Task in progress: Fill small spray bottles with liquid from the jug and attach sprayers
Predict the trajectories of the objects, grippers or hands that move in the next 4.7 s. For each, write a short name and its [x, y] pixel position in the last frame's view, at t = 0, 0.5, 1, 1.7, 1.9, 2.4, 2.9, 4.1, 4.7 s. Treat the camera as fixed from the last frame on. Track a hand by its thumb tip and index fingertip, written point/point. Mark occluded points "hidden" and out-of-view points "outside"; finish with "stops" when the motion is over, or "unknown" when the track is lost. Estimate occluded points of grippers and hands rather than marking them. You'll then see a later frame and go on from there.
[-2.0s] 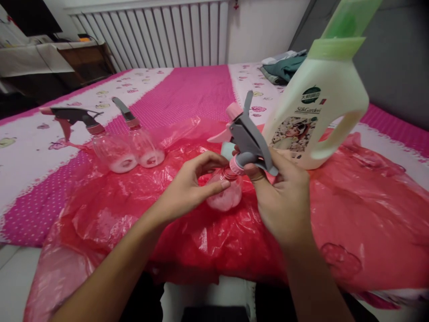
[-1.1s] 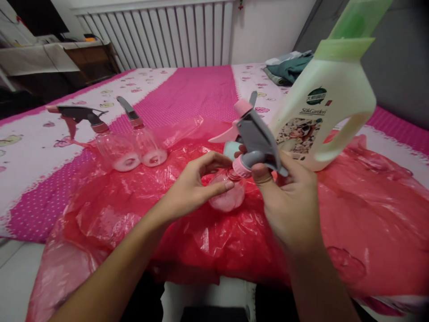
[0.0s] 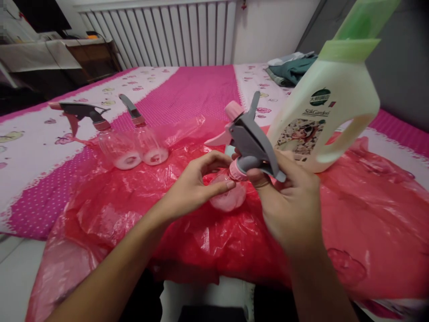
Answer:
right hand: [243, 162]/[235, 156] [243, 160]/[237, 155] [238, 162]/[233, 153] [240, 163]/[233, 157] [238, 163]/[232, 159] [239, 164]/[233, 156] [244, 161]/[236, 156] [247, 161]/[239, 157] [249, 157]/[245, 155]

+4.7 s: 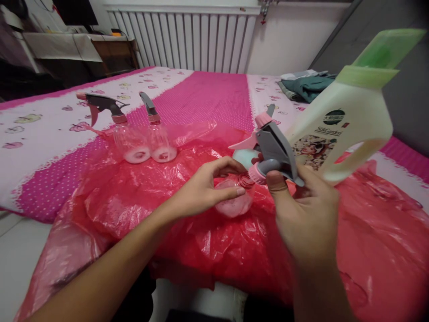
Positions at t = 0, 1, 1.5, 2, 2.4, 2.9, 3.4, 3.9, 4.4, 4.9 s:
grey and pink trigger sprayer head: [273, 149] [258, 155] [260, 155] [275, 157] [274, 153] [271, 153] [270, 155] [270, 155] [269, 154] [262, 157]
right hand: [264, 165]/[258, 163] [252, 171]/[249, 162] [252, 171]/[248, 165] [254, 170]/[261, 168] [254, 171]/[260, 169] [251, 171]/[259, 166] [252, 172]/[259, 166] [252, 172]/[258, 167] [254, 171]/[257, 167] [254, 172]/[253, 171]

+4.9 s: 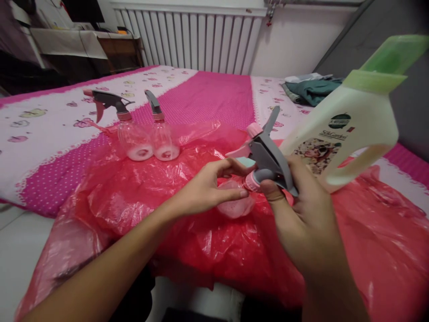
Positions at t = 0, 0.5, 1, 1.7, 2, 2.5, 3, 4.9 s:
grey and pink trigger sprayer head: [267, 158] [268, 159] [282, 150] [276, 152] [280, 151] [277, 159] [279, 160] [318, 144]
left hand: [254, 195]/[249, 179] [254, 198]/[250, 180] [254, 196]/[251, 179] [255, 199]/[252, 181] [256, 199]/[252, 181] [256, 196]/[253, 180] [258, 204]/[256, 184] [253, 191]/[253, 177]
right hand: [259, 173]/[257, 171] [261, 174]/[259, 170] [267, 169]/[265, 164] [268, 173]/[263, 167] [269, 171]/[264, 165] [255, 176]/[262, 168] [254, 176]/[265, 171] [280, 165]/[293, 158]

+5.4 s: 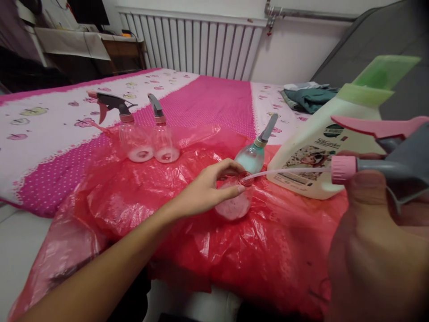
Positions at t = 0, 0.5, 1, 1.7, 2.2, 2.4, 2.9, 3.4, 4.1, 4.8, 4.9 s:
grey and pink trigger sprayer head: [397, 159] [359, 161] [270, 166] [267, 163] [274, 160] [267, 164] [272, 159] stops
left hand: [248, 188]/[247, 177] [248, 186]/[247, 177] [247, 187]/[247, 177] [259, 197]/[253, 167] [255, 180]/[254, 169] [255, 184]/[252, 170] [252, 176]/[250, 174] [259, 198]/[250, 175] [259, 196]/[253, 171] [249, 175]/[251, 181] [259, 190]/[253, 183]
right hand: [350, 167]/[378, 136] [305, 173]/[329, 150] [256, 177]/[260, 168] [255, 178]/[257, 172] [261, 174]/[262, 166] [257, 177]/[258, 173] [258, 176]/[261, 174] stops

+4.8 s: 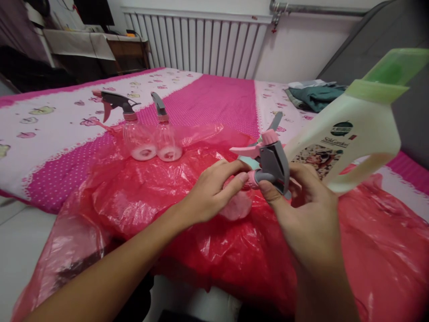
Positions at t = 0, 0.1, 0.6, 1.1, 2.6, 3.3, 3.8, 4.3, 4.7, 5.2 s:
grey and pink trigger sprayer head: [271, 160] [273, 160] [277, 160] [277, 159] [281, 161] [280, 161] [281, 161] stops
left hand: [252, 174]/[253, 180] [262, 190]/[256, 182] [264, 196]/[259, 174] [264, 198]/[256, 175] [265, 211]/[258, 175] [244, 204]/[260, 174] [234, 198]/[257, 174] [237, 191]/[255, 174] [250, 210]/[263, 170] [251, 212]/[255, 172]
right hand: [259, 178]/[263, 174] [261, 178]/[266, 175] [261, 178]/[269, 176] [260, 178]/[269, 175] [264, 178]/[269, 174] [265, 178]/[269, 172] [265, 176]/[266, 167] stops

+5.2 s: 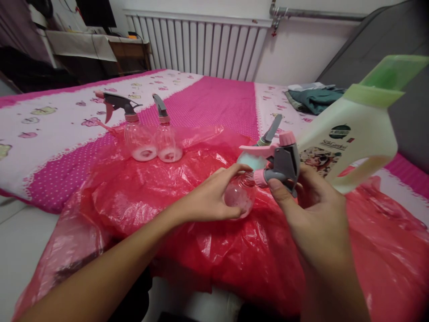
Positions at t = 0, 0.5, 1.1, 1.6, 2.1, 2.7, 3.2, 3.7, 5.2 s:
grey and pink trigger sprayer head: [284, 162] [285, 161] [285, 168] [287, 169] [282, 156] [268, 96] [247, 115] [223, 131] [200, 142]
clear pink small bottle: [239, 196] [240, 195] [235, 198] [234, 199] [233, 189] [231, 168] [221, 178] [205, 178] [193, 177]
left hand: [251, 213]/[255, 173] [253, 222]/[253, 170] [227, 214]/[243, 169] [226, 219]/[241, 182] [234, 211]/[235, 174] [241, 192]/[230, 146] [220, 191]/[217, 164] [206, 188]/[202, 161] [205, 192]/[201, 162]
right hand: [267, 177]/[269, 169] [268, 177]/[270, 170] [271, 181]/[280, 158] [273, 181]/[278, 164] [271, 167]/[273, 151] [259, 111]/[258, 120] [237, 124]/[240, 134] [213, 135]/[219, 146] [202, 154]/[199, 142]

